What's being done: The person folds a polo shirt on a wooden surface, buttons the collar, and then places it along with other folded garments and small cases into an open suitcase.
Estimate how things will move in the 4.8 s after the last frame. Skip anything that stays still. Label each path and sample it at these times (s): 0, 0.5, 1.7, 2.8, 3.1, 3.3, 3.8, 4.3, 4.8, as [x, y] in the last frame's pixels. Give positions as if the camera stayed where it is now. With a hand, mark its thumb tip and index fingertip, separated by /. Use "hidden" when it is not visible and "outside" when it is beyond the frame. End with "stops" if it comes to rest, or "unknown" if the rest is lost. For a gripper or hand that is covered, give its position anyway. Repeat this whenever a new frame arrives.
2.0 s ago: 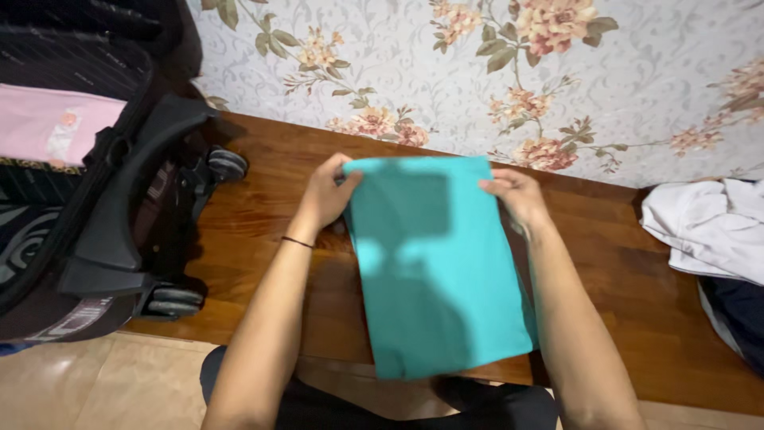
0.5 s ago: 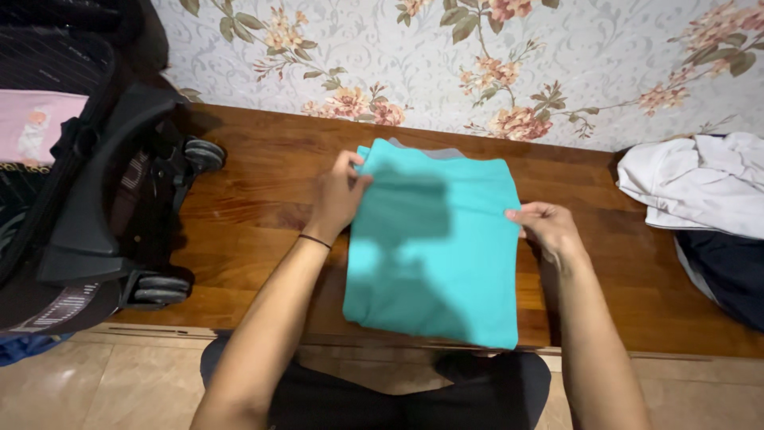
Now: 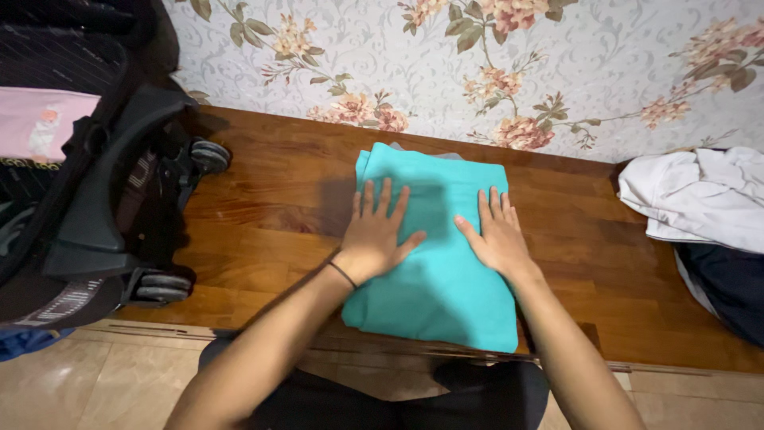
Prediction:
left hand: [423, 236]/[404, 188] [369, 148]/[364, 145] [436, 307]/[419, 256] [361, 152]/[352, 154] [371, 167]/[359, 149] [430, 196]/[418, 172] [417, 192]/[394, 158] [416, 198]/[396, 161] [433, 183]/[421, 157]
right hand: [456, 219]/[484, 189] [440, 199]/[470, 165] [429, 302]/[450, 251] [450, 202]/[466, 171] [450, 201]/[467, 170] [445, 202]/[463, 173] [447, 193]/[474, 160] [452, 198]/[482, 169] [421, 197]/[428, 162]

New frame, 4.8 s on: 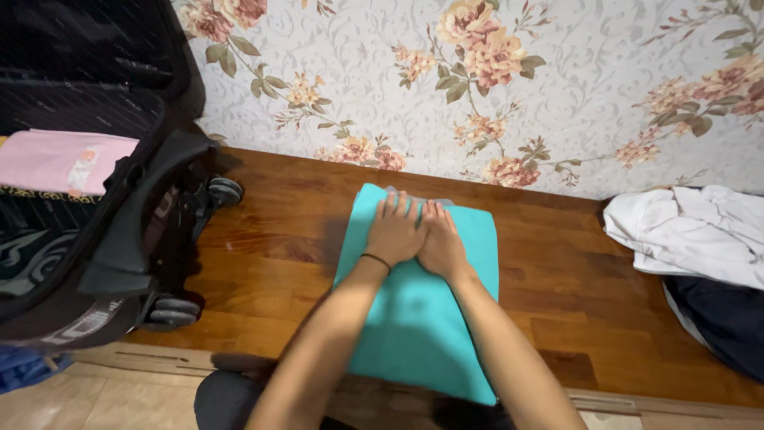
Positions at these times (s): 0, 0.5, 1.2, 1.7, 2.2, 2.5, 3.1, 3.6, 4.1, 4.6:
turquoise polo shirt with gray collar: [419, 289] [419, 289] [415, 280] [416, 283] [416, 284] [419, 283] [487, 308] [469, 280] [432, 289] [428, 277]
left hand: [425, 221]/[414, 198] [410, 220]/[397, 192] [406, 350]/[403, 296] [436, 389]/[443, 329] [440, 360]/[448, 331] [475, 348]/[488, 311] [587, 409]/[590, 351] [407, 307]/[403, 294] [395, 316]/[386, 274] [423, 299]/[405, 265]
right hand: [415, 234]/[420, 202] [464, 231]/[477, 208] [429, 334]/[449, 288] [462, 390]/[453, 333] [497, 364]/[483, 337] [498, 338]/[507, 311] [505, 299]/[494, 286] [446, 249]/[462, 218] [436, 292]/[479, 259] [440, 274]/[464, 234]

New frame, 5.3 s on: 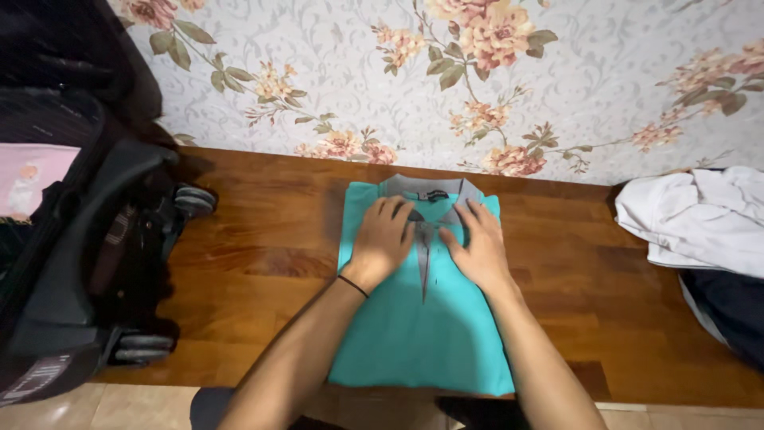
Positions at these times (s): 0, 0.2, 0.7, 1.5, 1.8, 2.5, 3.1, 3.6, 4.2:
turquoise polo shirt with gray collar: [423, 284] [423, 282] [420, 282] [423, 277] [429, 272] [430, 277] [437, 272] [437, 274] [434, 277]
left hand: [414, 227]/[412, 204] [420, 226]/[420, 218] [418, 232]/[416, 209] [424, 242]/[427, 226] [430, 232]/[427, 223] [441, 278]/[435, 271] [449, 270]/[442, 268] [448, 267]/[448, 266] [448, 273]/[447, 273]
right hand: [442, 232]/[458, 203] [456, 229]/[449, 228] [436, 237]/[435, 218] [434, 283]/[453, 276] [439, 262]/[460, 254] [448, 271]/[458, 275] [465, 275]/[465, 275] [458, 279]/[465, 276] [462, 277]/[464, 286]

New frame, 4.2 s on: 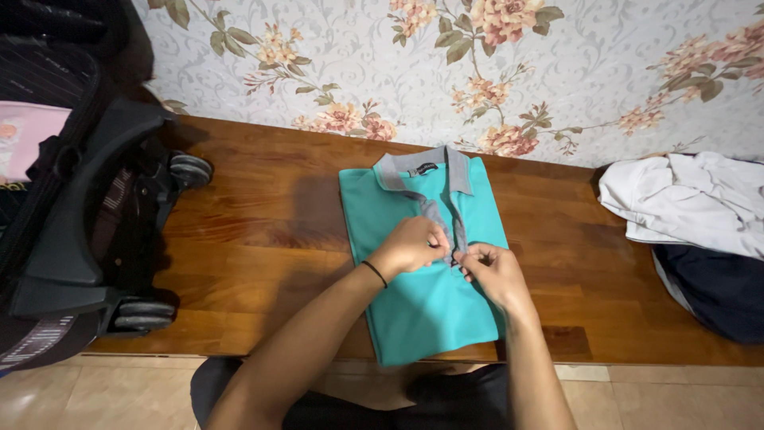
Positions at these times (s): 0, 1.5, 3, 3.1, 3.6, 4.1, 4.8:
turquoise polo shirt with gray collar: [430, 256] [427, 255] [426, 253] [427, 252] [416, 245] stops
left hand: [444, 251]/[443, 251] [453, 235]/[448, 236] [433, 223]/[434, 216] [430, 222]/[431, 216] [422, 209]/[417, 207] [427, 210]/[424, 205] [426, 207]/[424, 208]
right hand: [457, 256]/[459, 264] [464, 255]/[459, 254] [440, 225]/[454, 216] [431, 226]/[449, 219] [432, 216]/[438, 219] [436, 212]/[443, 210] [441, 205]/[440, 211]

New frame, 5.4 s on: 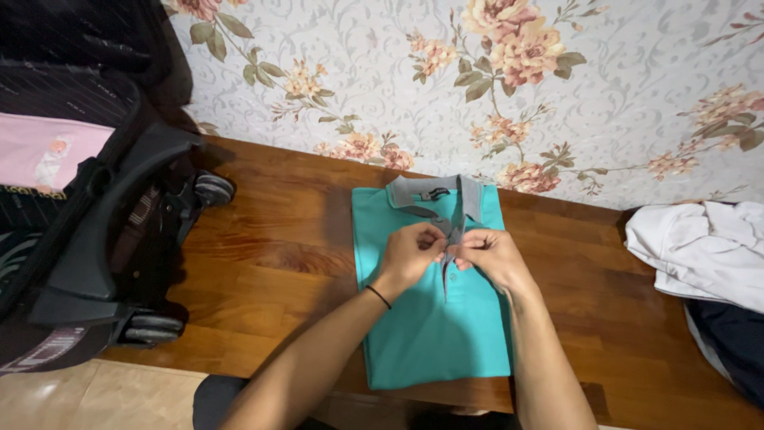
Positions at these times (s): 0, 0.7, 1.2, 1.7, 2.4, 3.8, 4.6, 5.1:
left hand: [442, 242]/[441, 240] [454, 253]/[447, 240] [444, 250]/[438, 248] [444, 244]/[443, 247] [436, 227]/[438, 228] [444, 230]/[446, 228] [443, 227]/[445, 227] [446, 234]/[445, 226]
right hand: [455, 250]/[454, 252] [460, 243]/[457, 246] [455, 246]/[450, 254] [456, 246]/[453, 252] [469, 239]/[466, 232] [460, 231]/[452, 233] [460, 234]/[454, 239] [458, 233]/[451, 240]

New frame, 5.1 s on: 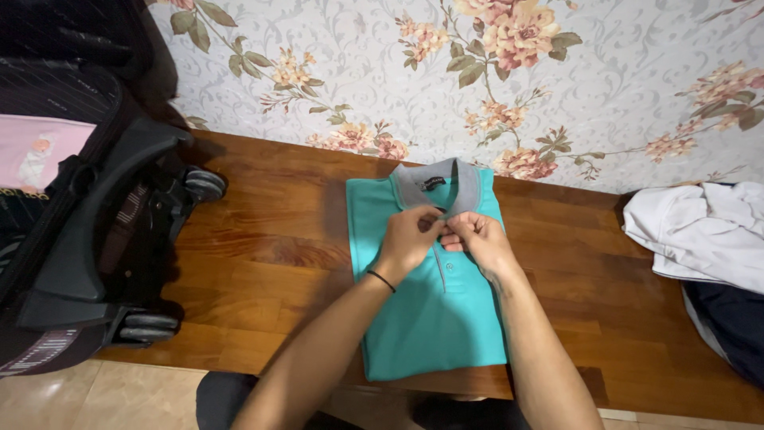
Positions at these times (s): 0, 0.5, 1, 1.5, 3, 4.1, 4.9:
turquoise polo shirt with gray collar: [429, 270] [431, 267] [432, 270] [423, 299] [416, 276] [389, 278] [389, 273]
left hand: [440, 221]/[440, 213] [435, 215]/[429, 198] [443, 238]/[435, 205] [414, 247]/[416, 189] [408, 226]/[389, 189] [422, 376]/[403, 354] [448, 407]/[439, 378]
right hand: [453, 220]/[446, 228] [465, 208]/[466, 200] [447, 247]/[466, 211] [431, 290]/[463, 248] [426, 243]/[459, 209] [445, 313]/[452, 288] [409, 305]/[442, 264]

